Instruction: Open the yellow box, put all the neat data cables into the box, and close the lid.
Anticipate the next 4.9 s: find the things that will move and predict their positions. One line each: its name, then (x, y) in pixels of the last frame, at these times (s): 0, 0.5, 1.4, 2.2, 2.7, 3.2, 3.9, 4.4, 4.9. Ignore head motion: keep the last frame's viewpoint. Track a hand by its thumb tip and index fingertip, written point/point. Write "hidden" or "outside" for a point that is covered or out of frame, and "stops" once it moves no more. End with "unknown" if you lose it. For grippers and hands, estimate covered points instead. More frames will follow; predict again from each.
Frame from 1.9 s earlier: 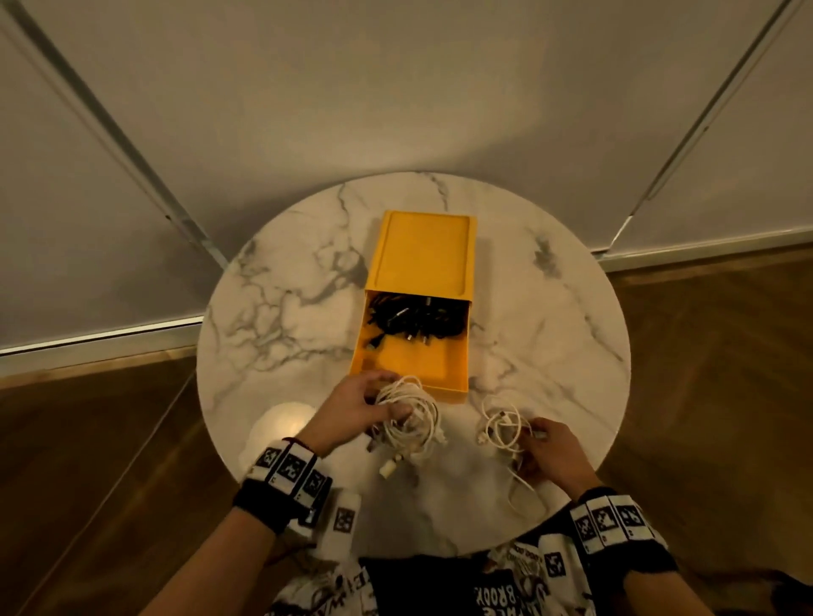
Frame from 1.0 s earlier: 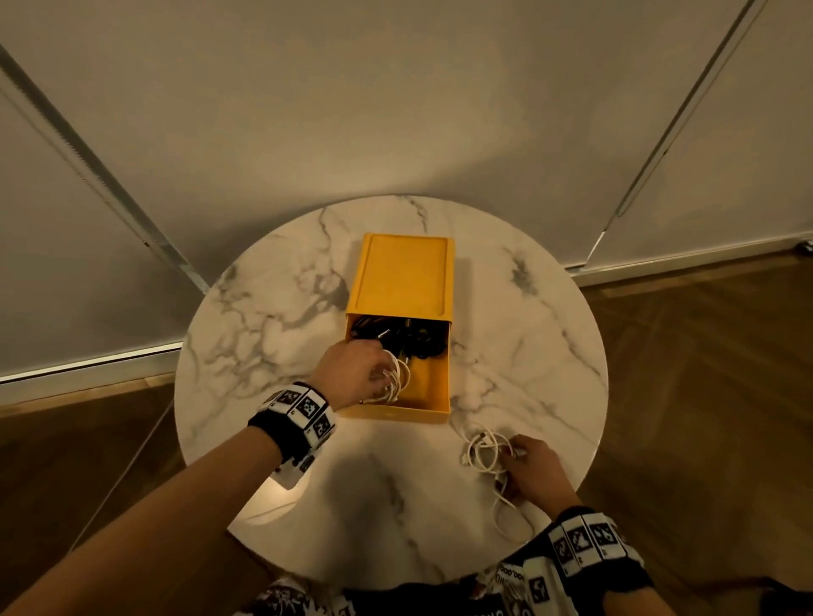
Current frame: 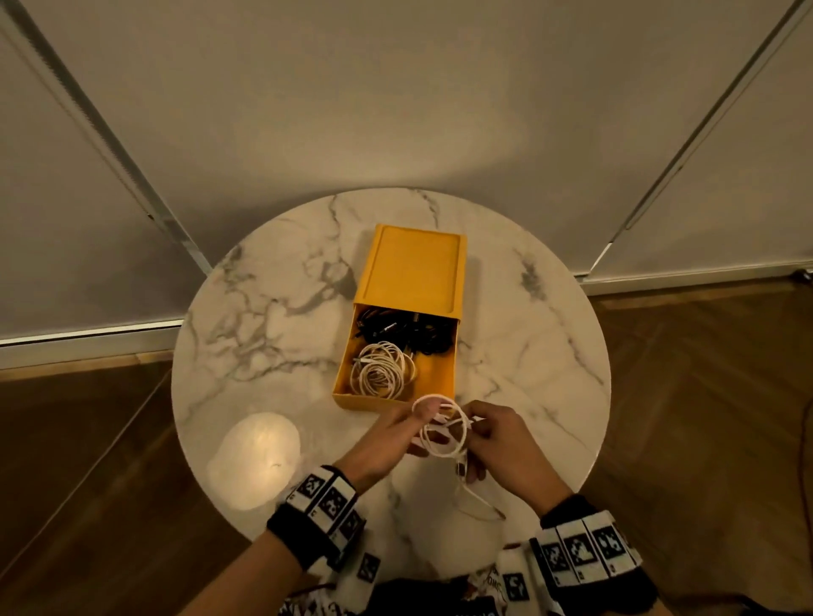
small coiled white cable: (442, 428) (420, 472) (438, 464) (431, 464) (430, 463) (443, 407) (427, 345) (440, 372) (418, 354)
left hand: (440, 398)/(453, 407) (446, 425)/(442, 441) (468, 427)/(461, 431) (445, 431)/(441, 433) (439, 426)/(437, 431) (440, 368)/(444, 386) (434, 337)/(426, 345) (431, 376)/(432, 374) (409, 366)/(417, 361)
right hand: (458, 428)/(451, 431) (427, 446)/(417, 453) (452, 458)/(443, 451) (460, 458)/(461, 457) (442, 457)/(436, 454) (444, 409)/(440, 402) (450, 362)/(453, 347) (439, 370)/(430, 365) (420, 371)/(411, 377)

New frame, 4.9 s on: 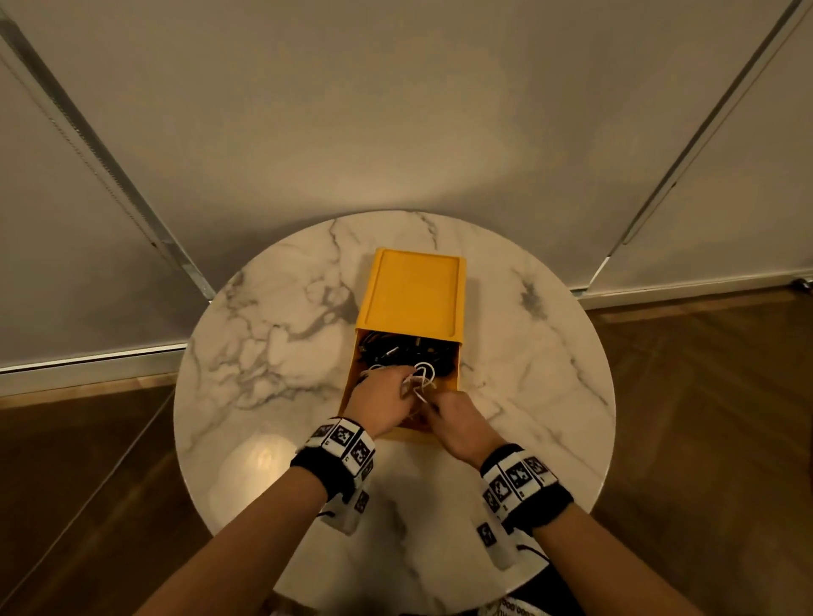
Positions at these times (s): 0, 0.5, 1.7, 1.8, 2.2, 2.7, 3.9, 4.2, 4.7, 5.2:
small coiled white cable: (420, 380) (423, 378) (449, 450) (449, 454) (439, 443) stops
yellow box with sliding drawer: (409, 333) (409, 333) (412, 386) (413, 387) (412, 388) (410, 387) (415, 383) (414, 383) (419, 375) (417, 371)
left hand: (412, 392)/(420, 387) (424, 415)/(423, 409) (451, 463)/(448, 459) (446, 445)/(444, 444) (428, 399)/(428, 362) (424, 403)/(431, 365) (433, 514)/(406, 427) (431, 493)/(398, 404) (416, 469)/(395, 397) (412, 449)/(401, 397)
right hand: (423, 398)/(415, 404) (426, 426)/(427, 413) (466, 509)/(468, 504) (469, 508)/(466, 494) (465, 512)/(449, 493) (477, 515)/(484, 461) (392, 330)/(404, 290) (389, 333)/(408, 289) (399, 332)/(419, 293) (398, 331)/(418, 296)

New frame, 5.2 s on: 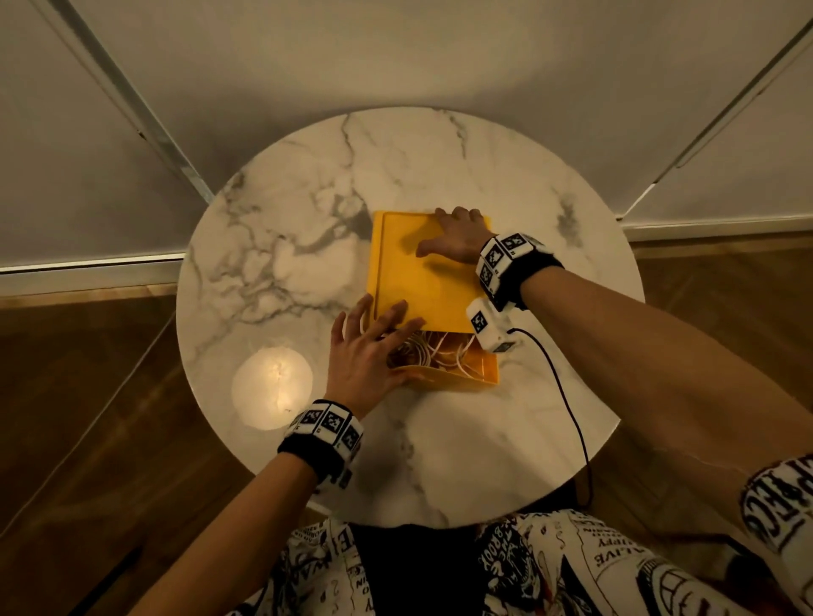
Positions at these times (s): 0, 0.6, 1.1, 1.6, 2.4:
yellow box with sliding drawer: (433, 295) (430, 281) (430, 279) (423, 264) (381, 211)
left hand: (425, 374)/(416, 320) (426, 345)/(425, 319) (375, 340)/(387, 313) (373, 321)/(375, 289) (328, 243)/(330, 246)
right hand: (417, 248)/(442, 210) (426, 244)/(445, 210) (468, 349)/(465, 288) (461, 327)/(458, 276) (419, 242)/(425, 216)

